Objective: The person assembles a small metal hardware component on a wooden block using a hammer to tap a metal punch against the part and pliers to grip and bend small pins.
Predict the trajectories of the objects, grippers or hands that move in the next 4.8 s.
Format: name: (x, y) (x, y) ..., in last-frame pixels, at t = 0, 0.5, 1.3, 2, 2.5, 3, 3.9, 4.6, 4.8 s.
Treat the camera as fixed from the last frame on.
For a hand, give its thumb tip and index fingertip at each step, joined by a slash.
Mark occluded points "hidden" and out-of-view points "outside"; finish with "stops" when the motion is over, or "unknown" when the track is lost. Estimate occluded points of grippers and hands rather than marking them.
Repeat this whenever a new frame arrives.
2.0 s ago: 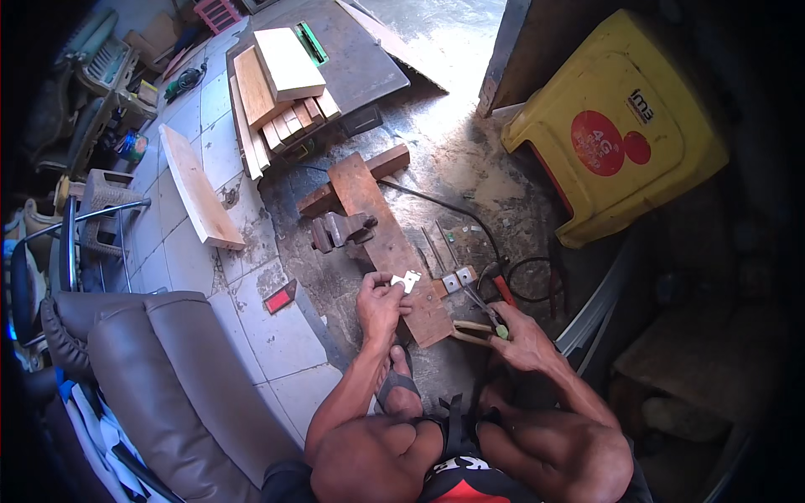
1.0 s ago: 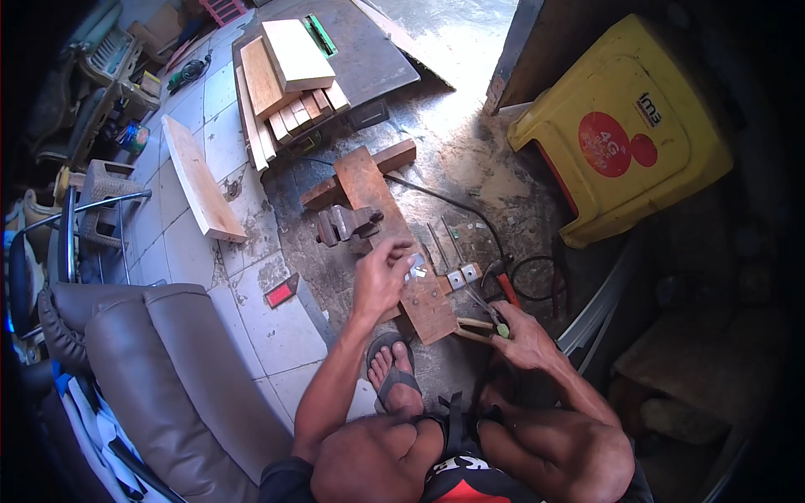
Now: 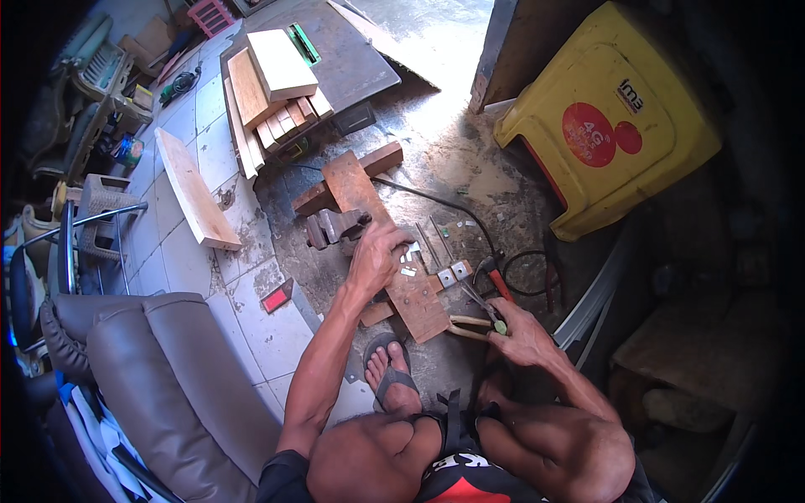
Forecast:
green-handled snips: (488, 308) (486, 309) (488, 308) (488, 308) (488, 308) (488, 308) (488, 309) (479, 312) (473, 302)
left hand: (403, 247)/(409, 238) (403, 258)/(410, 240) (405, 276)/(404, 265) (404, 279)/(401, 269) (397, 260)/(397, 254) (399, 269)/(397, 255) (400, 264)/(395, 247) (398, 262)/(392, 252) (411, 259)/(403, 247)
right hand: (492, 336)/(489, 305) (489, 336)/(486, 305) (490, 335)/(487, 304) (490, 334)/(488, 303) (491, 335)/(489, 304) (491, 334)/(488, 304) (490, 335)/(487, 304) (481, 333)/(476, 305) (474, 323)/(467, 296)

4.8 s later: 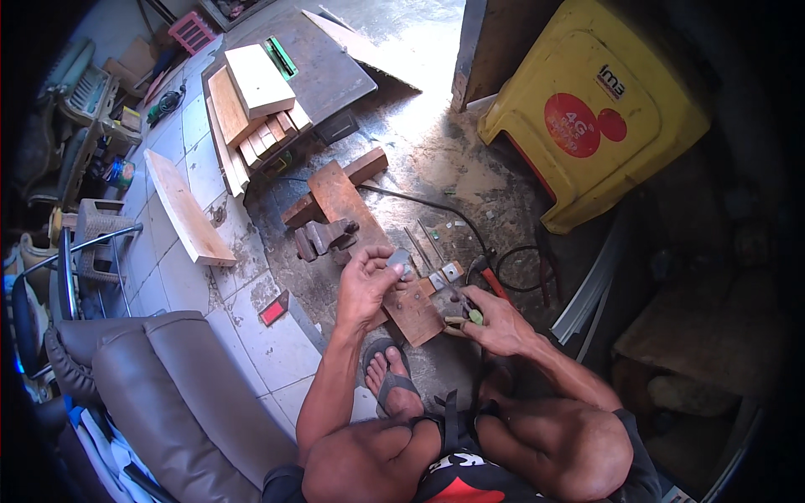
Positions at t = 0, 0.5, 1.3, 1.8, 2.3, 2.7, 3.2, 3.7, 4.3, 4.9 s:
flat metal hinge plate: (399, 259) (430, 272) (432, 273) (424, 268) (441, 273) (443, 277) (442, 280) (453, 287) (366, 257) (313, 285)
green-handled snips: (465, 303) (469, 253) (473, 257) (474, 274) (463, 295) (461, 297) (457, 300) (462, 295) (514, 293) (551, 290)
left hand: (400, 264)/(391, 253) (430, 277)/(429, 266) (428, 281)/(430, 265) (425, 279)/(417, 258) (442, 284)/(434, 265) (442, 287)/(433, 270) (440, 290)/(431, 273) (447, 293)/(439, 276) (368, 256)/(368, 252) (312, 287)/(306, 278)
right hand: (467, 323)/(460, 297) (447, 277)/(452, 258) (447, 278)/(451, 258) (465, 301)/(461, 280) (462, 319)/(462, 299) (458, 324)/(458, 303) (456, 320)/(455, 299) (462, 319)/(461, 296) (535, 301)/(552, 280) (454, 314)/(456, 311)

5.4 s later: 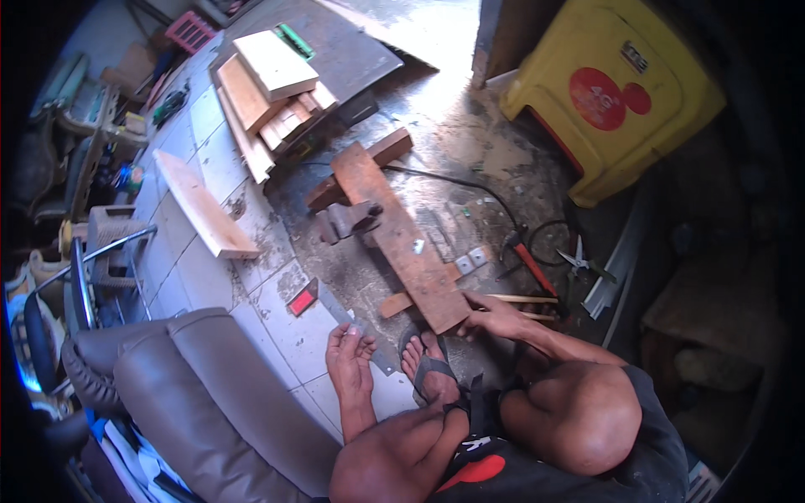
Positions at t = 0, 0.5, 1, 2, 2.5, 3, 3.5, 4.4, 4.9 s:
flat metal hinge plate: (351, 332) (304, 249) (354, 238) (405, 280) (406, 278) (412, 262) (378, 291) (415, 271) (435, 254)
left hand: (350, 328)/(346, 322) (273, 254)/(269, 241) (344, 230)/(332, 211) (400, 281)/(397, 275) (402, 278)/(399, 271) (404, 263)/(402, 255) (374, 294)/(369, 286) (414, 269)/(409, 264) (439, 254)/(432, 242)
right hand: (466, 318)/(453, 296) (578, 446)/(548, 432) (538, 314)/(532, 304) (421, 255)/(427, 234) (428, 248)/(424, 232) (427, 247)/(422, 234) (473, 312)/(472, 306) (470, 331)/(460, 326) (459, 330)/(449, 322)

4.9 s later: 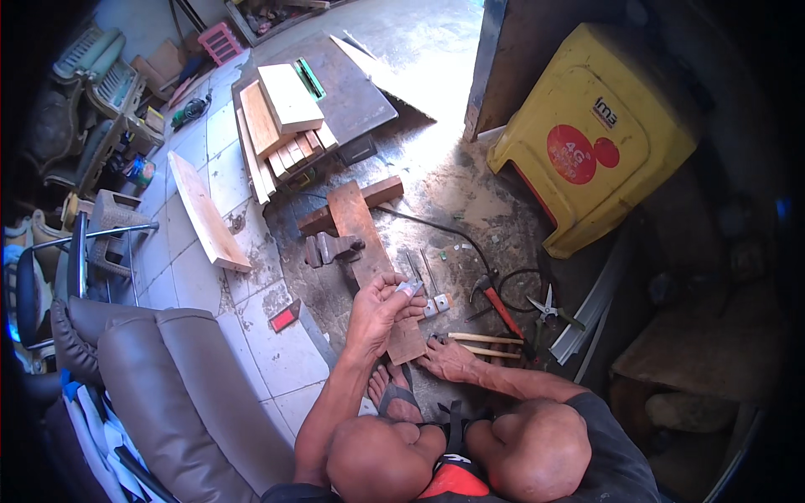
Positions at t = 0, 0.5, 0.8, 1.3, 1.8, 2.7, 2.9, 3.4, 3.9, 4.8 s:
flat metal hinge plate: (409, 288) (434, 274) (438, 272) (422, 286) (414, 287) (435, 296) (426, 300) (431, 302) (438, 302) (430, 307)
green-handled snips: (550, 311) (550, 311) (550, 311) (550, 311) (550, 311) (550, 311) (550, 311) (550, 311) (547, 311) (532, 304)
thin metal pin: hidden hidden hidden hidden (479, 288) (432, 285) (424, 288) (426, 289) (432, 290) (431, 299)
left hand: (411, 288)/(407, 277) (440, 276)/(436, 265) (440, 270)/(438, 258) (423, 284)/(421, 275) (417, 286)/(413, 278) (430, 283)/(435, 284) (422, 284)/(425, 287) (427, 287)/(429, 294) (433, 289)/(435, 289) (434, 290)/(432, 301)
right hand: (430, 365)/(421, 356) (443, 367)/(437, 356) (441, 364)/(436, 356) (441, 347)/(439, 340) (467, 298)/(470, 295) (452, 294)/(452, 287) (469, 295)/(470, 289) (543, 323)/(549, 315) (550, 301)/(562, 300) (553, 290)/(545, 304)

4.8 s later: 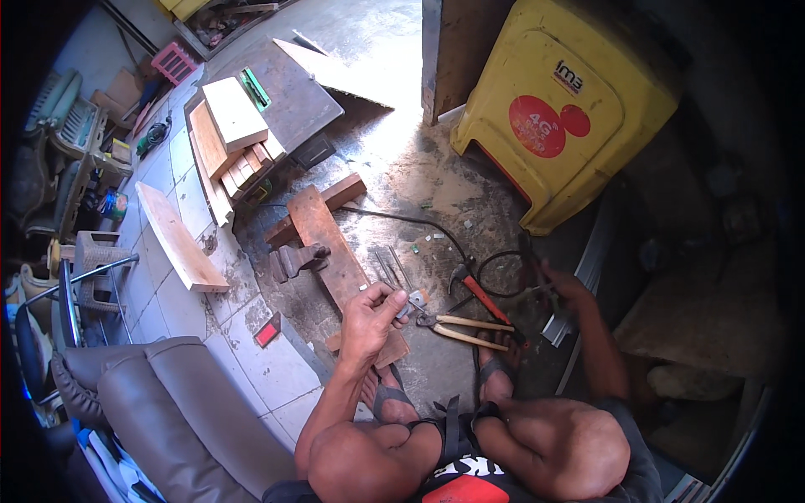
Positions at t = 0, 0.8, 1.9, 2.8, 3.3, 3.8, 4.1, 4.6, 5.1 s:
flat metal hinge plate: (402, 308) (377, 294) (373, 304) (374, 307) (373, 309) (375, 315) (371, 318) (375, 297) (364, 298)
red-handled pliers: (533, 264) (491, 275) (427, 331) (428, 335) (425, 339) (428, 344) (419, 345) (423, 329) (453, 314)
thin metal pin: (402, 299) (383, 290) (378, 300) (379, 303) (378, 307) (380, 313) (376, 315) (377, 292) (363, 290)
left hand: (404, 291)/(404, 301) (383, 287)/(386, 292) (366, 302)/(368, 291) (365, 308)/(370, 298) (365, 312)/(369, 302) (368, 318)/(373, 307) (362, 318)/(371, 308) (371, 301)/(369, 289) (355, 292)/(360, 286)
right hand: (537, 270)/(531, 285) (509, 328)/(483, 295) (455, 377)/(438, 365) (476, 383)/(439, 367) (473, 382)/(438, 368) (481, 390)/(436, 375) (478, 396)/(446, 376) (459, 380)/(438, 367) (481, 348)/(455, 329)

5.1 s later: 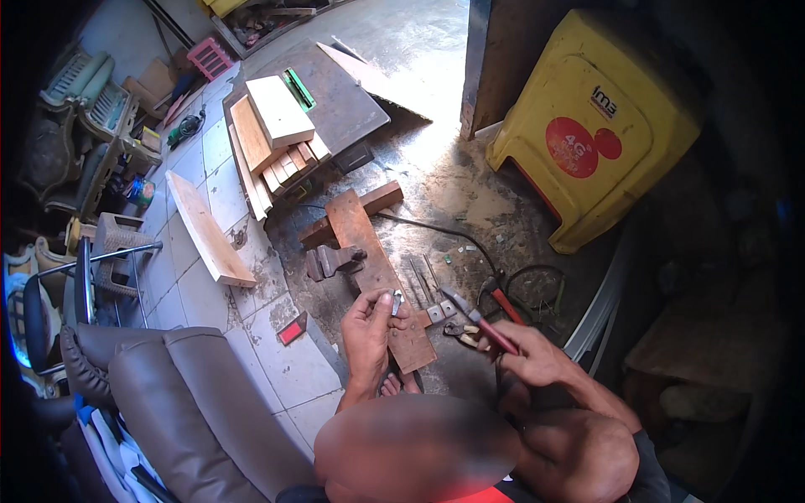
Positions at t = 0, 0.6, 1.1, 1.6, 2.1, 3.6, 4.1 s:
flat metal hinge plate: (395, 303) (371, 306) (379, 307) (384, 302) (386, 301) (407, 310) (423, 305)
red-handled pliers: (481, 323) (481, 270) (486, 266) (486, 266) (486, 266) (491, 282) (479, 275)
thin metal pin: hidden hidden (433, 270) (433, 270) (437, 271) (386, 289) (403, 282)
left hand: (387, 297)/(390, 291) (377, 307)/(371, 295) (381, 309)/(374, 298) (381, 307)/(376, 296) (383, 306)/(379, 292) (398, 293)/(406, 304) (417, 286)/(419, 296)
right hand: (505, 357)/(481, 338) (487, 293)/(484, 282) (441, 281)/(443, 273) (445, 277)/(442, 273) (445, 270)/(448, 264) (509, 294)/(518, 276) (488, 290)/(496, 284)

